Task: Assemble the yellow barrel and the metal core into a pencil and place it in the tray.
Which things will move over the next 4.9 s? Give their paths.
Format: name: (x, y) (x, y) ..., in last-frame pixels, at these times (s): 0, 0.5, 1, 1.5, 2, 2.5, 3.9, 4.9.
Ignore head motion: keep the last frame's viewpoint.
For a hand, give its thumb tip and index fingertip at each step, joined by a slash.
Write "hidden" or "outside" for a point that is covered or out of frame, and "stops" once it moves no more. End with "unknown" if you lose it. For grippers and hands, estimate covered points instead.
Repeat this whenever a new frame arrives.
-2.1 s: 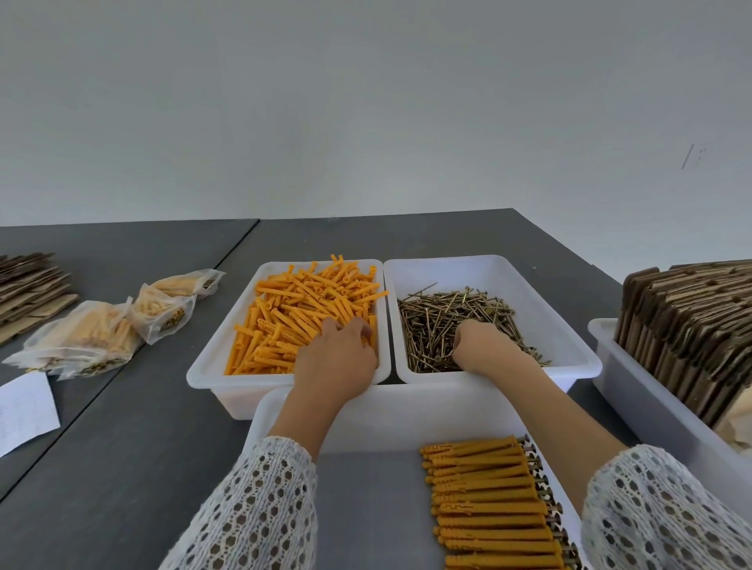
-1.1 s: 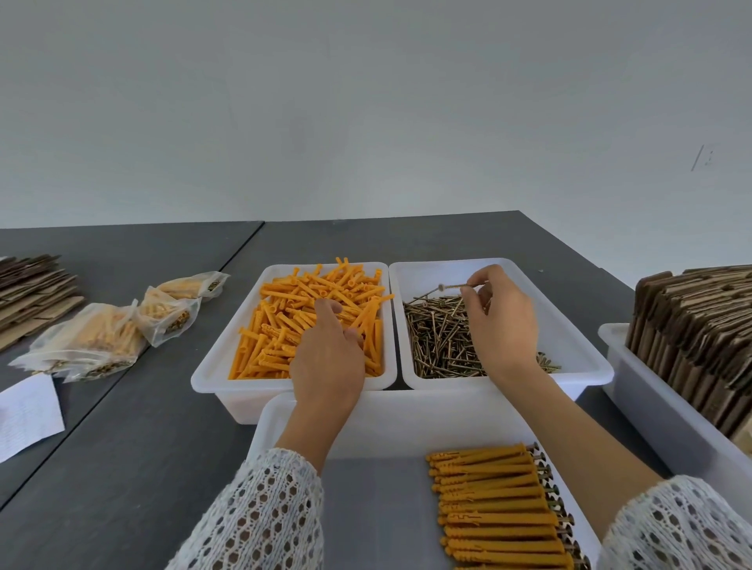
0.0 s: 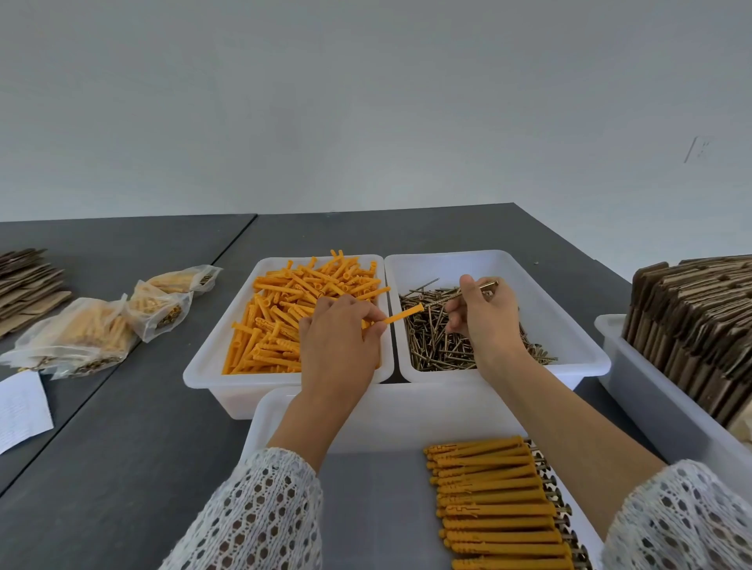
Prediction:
yellow plastic barrel: (394, 317) (396, 314) (512, 449) hidden hidden hidden hidden hidden
metal screw core: (470, 291) (426, 297) (550, 429) hidden hidden hidden hidden hidden
metal screw core: hidden hidden hidden hidden hidden hidden (429, 286) (412, 305)
left hand: (379, 316)/(383, 314) (379, 316)/(384, 317) (497, 463)/(494, 462) (519, 526)/(503, 505) (414, 321)/(421, 324) (349, 335)/(354, 333) (381, 303)/(382, 306) (391, 314)/(396, 318)
right hand: (466, 276)/(466, 285) (427, 278)/(410, 312) (530, 306)/(504, 301) (522, 289)/(488, 302) (449, 349)/(458, 339) (470, 339)/(464, 351) (475, 262)/(446, 276) (421, 282)/(401, 302)

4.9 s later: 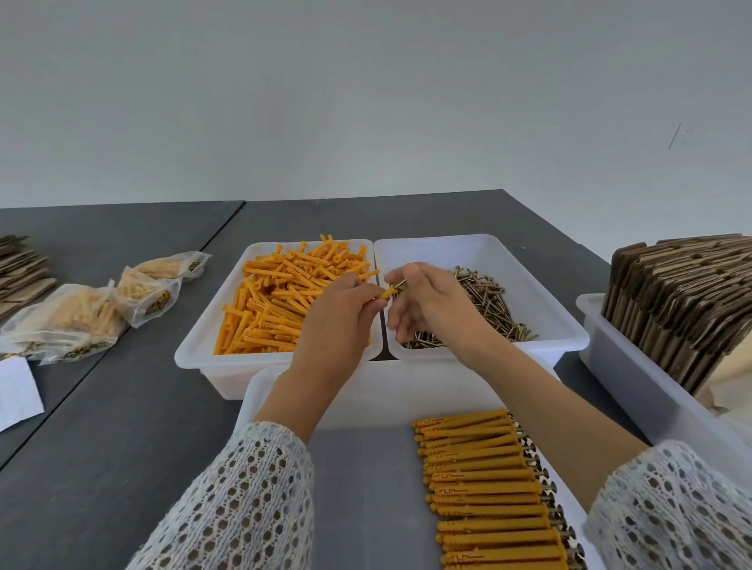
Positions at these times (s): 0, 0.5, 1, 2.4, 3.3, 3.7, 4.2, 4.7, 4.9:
yellow plastic barrel: (383, 295) (491, 416) hidden hidden hidden hidden hidden hidden hidden
metal screw core: (399, 284) (514, 411) hidden hidden hidden hidden hidden hidden hidden
yellow plastic barrel: hidden hidden hidden hidden (395, 292) (393, 294) (392, 291) (508, 441) (543, 502)
metal screw core: hidden hidden hidden hidden (434, 267) (435, 266) (415, 274) (510, 420) (565, 503)
left hand: (379, 294)/(384, 298) (493, 415)/(477, 415) (535, 509)/(513, 477) (325, 297)/(327, 272) (392, 302)/(392, 284) (390, 305)/(389, 300) (393, 300)/(388, 298) (506, 460)/(490, 455) (541, 504)/(516, 490)
right hand: (409, 262)/(389, 282) (494, 293)/(475, 281) (485, 290)/(467, 282) (465, 273)/(452, 284) (469, 240)/(471, 241) (471, 238)/(472, 242) (458, 248)/(436, 265) (489, 286)/(471, 280) (486, 285)/(468, 281)

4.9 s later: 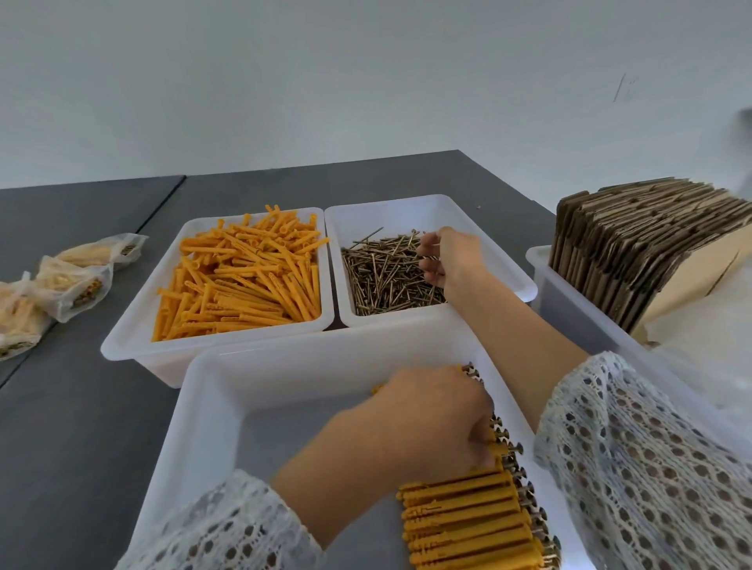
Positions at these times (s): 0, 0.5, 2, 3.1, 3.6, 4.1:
yellow plastic barrel: hidden hidden hidden (314, 255) (321, 257) (353, 260)
metal screw core: hidden hidden hidden (389, 227) (394, 223) (401, 215)
left hand: (493, 452)/(470, 442) (516, 461)/(470, 429) (281, 284)/(283, 274) (309, 263)/(307, 252) (320, 256)/(333, 266) (344, 270)/(337, 287)
right hand: (439, 246)/(420, 243) (433, 246)/(414, 247) (362, 301)/(395, 307) (399, 210)/(375, 233) (407, 209)/(387, 223) (419, 192)/(405, 212)

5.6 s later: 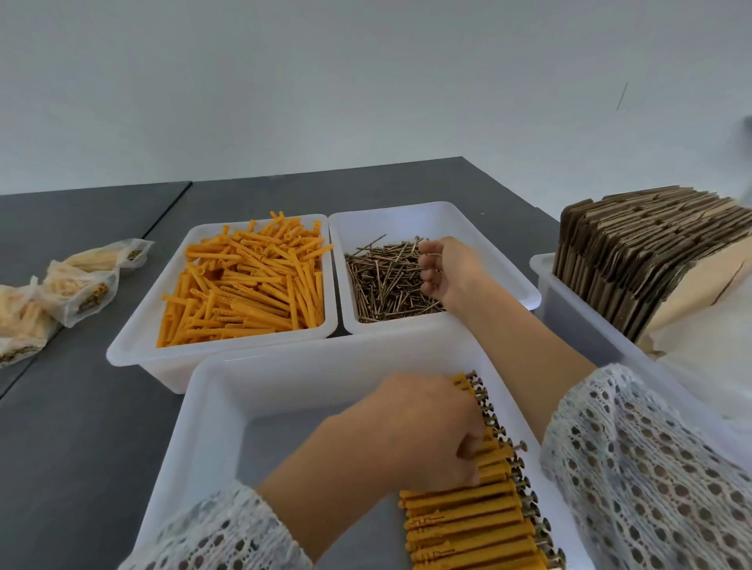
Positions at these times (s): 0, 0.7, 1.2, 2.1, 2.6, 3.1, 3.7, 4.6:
yellow plastic barrel: hidden hidden hidden (321, 266) (346, 250) (378, 290) (370, 306) hidden
metal screw core: hidden hidden hidden (406, 236) (425, 223) (405, 223) (348, 238) hidden
left hand: (480, 466)/(455, 456) (507, 455)/(452, 440) (289, 305)/(291, 298) (326, 279)/(320, 261) (340, 272)/(332, 269) (351, 261)/(357, 260) (362, 273)/(365, 275) (515, 444)/(493, 425)
right hand: (437, 257)/(419, 251) (429, 258)/(409, 261) (378, 312)/(379, 300) (409, 232)/(414, 227) (431, 216)/(447, 207) (422, 207)/(436, 197) (346, 233)/(341, 229) (458, 250)/(435, 241)

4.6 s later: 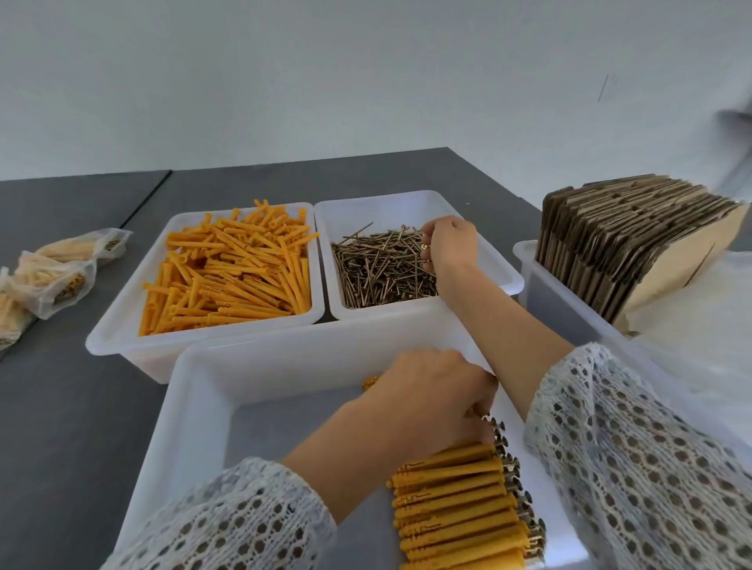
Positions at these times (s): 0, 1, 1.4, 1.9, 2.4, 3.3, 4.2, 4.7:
yellow plastic barrel: hidden hidden hidden hidden hidden hidden (329, 251) (329, 299)
left hand: (499, 423)/(478, 405) (506, 408)/(466, 373) (506, 446)/(439, 366) (513, 449)/(456, 358) (274, 264)/(281, 261) (296, 282)/(294, 296) (315, 265)/(310, 260) (344, 231)/(346, 272)
right hand: (444, 237)/(421, 228) (439, 235)/(418, 232) (436, 234)/(416, 233) (433, 233)/(413, 236) (388, 293)/(392, 278) (397, 283)/(378, 285) (402, 209)/(394, 217) (420, 183)/(395, 213)

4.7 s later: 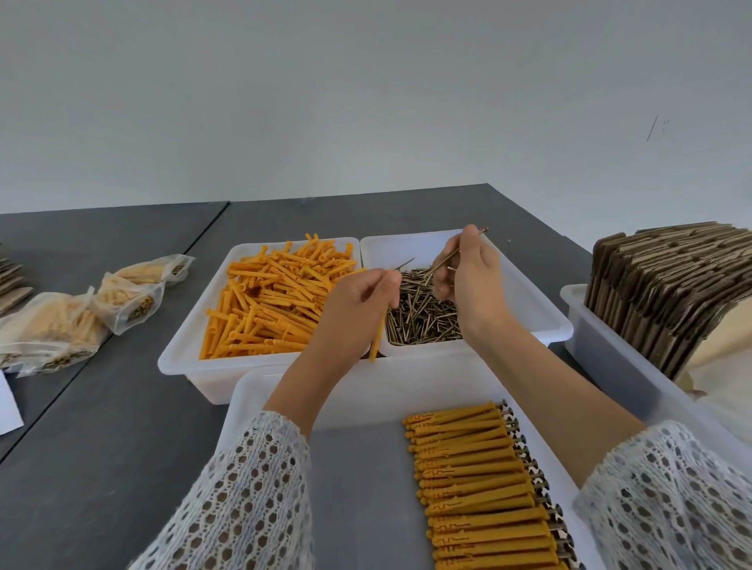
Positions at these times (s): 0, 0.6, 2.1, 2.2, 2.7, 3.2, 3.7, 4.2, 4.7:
metal screw core: (458, 250) (420, 257) hidden hidden hidden hidden hidden hidden hidden
left hand: (394, 271)/(394, 310) (409, 291)/(408, 323) (568, 545)/(529, 508) (566, 542)/(529, 509) (414, 301)/(416, 318) (325, 331)/(346, 329) (322, 324)/(335, 316) (349, 294)/(355, 291) (359, 301)/(367, 298)
right hand: (469, 227)/(444, 255) (413, 249)/(408, 285) (471, 273)/(453, 278) (465, 282)/(449, 281) (419, 331)/(425, 333) (424, 330)/(433, 336) (436, 279)/(425, 283) (406, 267)/(425, 239) (385, 272)/(399, 258)

